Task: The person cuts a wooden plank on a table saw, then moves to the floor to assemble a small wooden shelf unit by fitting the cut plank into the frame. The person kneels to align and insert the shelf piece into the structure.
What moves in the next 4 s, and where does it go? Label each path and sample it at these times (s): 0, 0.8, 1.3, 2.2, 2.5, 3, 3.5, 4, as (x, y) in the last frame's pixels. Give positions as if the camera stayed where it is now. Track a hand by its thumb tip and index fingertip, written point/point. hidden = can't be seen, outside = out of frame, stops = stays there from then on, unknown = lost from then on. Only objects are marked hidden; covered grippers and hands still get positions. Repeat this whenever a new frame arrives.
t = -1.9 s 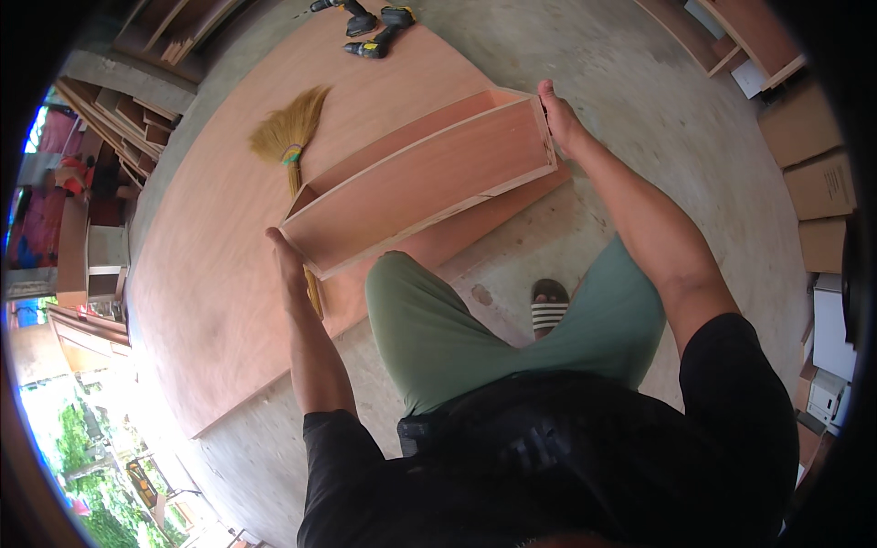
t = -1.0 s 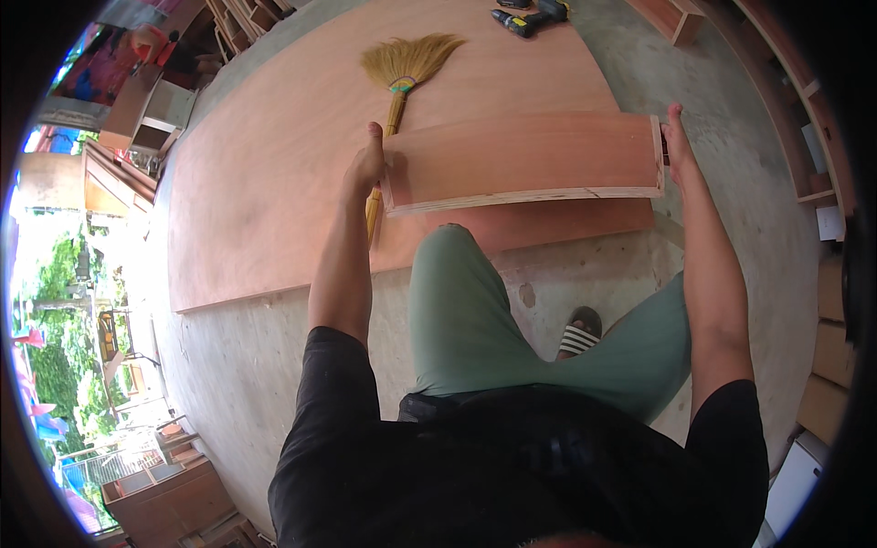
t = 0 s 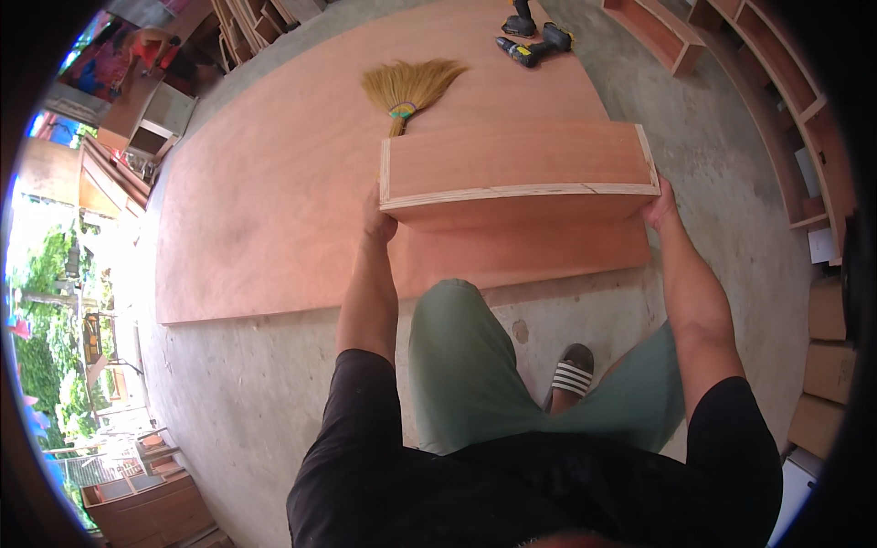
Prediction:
long plywood box (drawer-like shelf unit): (518, 178) (523, 183) (522, 198) (523, 228) (521, 228) (521, 212) (520, 205) (515, 208)
left hand: (381, 179)/(395, 170) (377, 180)/(397, 170) (371, 174)/(402, 172) (381, 200)/(417, 203) (383, 202)/(415, 204) (397, 202)/(404, 196) (411, 195)/(413, 191) (409, 196)/(392, 184)
right hand: (652, 166)/(636, 161) (659, 166)/(639, 161) (684, 158)/(658, 165) (671, 159)/(650, 177) (665, 159)/(648, 178) (638, 171)/(629, 180) (621, 168)/(613, 178) (617, 166)/(627, 167)

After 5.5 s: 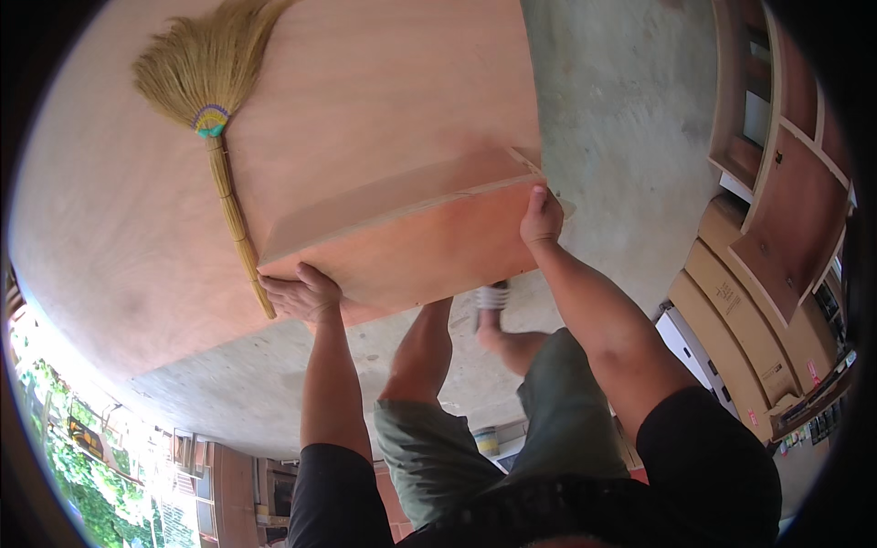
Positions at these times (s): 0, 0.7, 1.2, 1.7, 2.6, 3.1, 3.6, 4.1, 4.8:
long plywood box (drawer-like shelf unit): (408, 236) (422, 234) (436, 229) (413, 247) (389, 269) stops
left hand: (300, 258)/(258, 279) (351, 231)/(316, 225) (422, 212)/(401, 217) (372, 237)/(356, 224) (515, 246)/(504, 214) (357, 509)/(347, 497) outside outside outside
right hand: (535, 184)/(531, 186) (534, 192)/(519, 182) (514, 209)/(512, 177) (520, 191)/(510, 174) (667, 192)/(661, 172) (657, 315)/(662, 303) (602, 333)/(608, 314) (491, 469)/(487, 457) (392, 497)/(383, 492)

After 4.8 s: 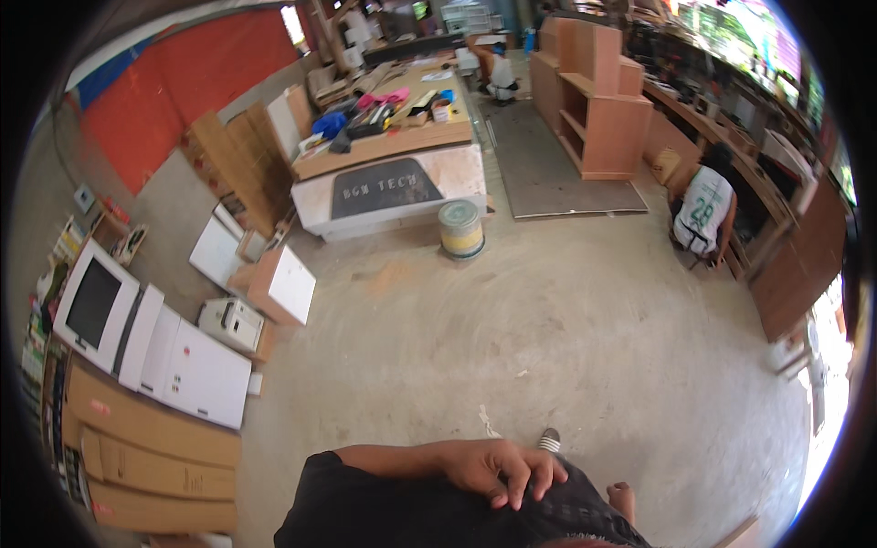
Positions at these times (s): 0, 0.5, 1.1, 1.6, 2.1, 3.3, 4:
left hand: (501, 512)/(521, 505) (565, 326)/(564, 320) (489, 345)/(483, 353) (565, 379)/(566, 387) (515, 252)/(515, 260) (577, 182)/(574, 186) (590, 170)/(586, 174)
right hand: (609, 491)/(615, 490) (621, 280)/(619, 281) (585, 257)/(585, 257) (590, 237)/(592, 239) (617, 264)/(621, 268) (645, 261)/(646, 274) (662, 95)/(656, 99)

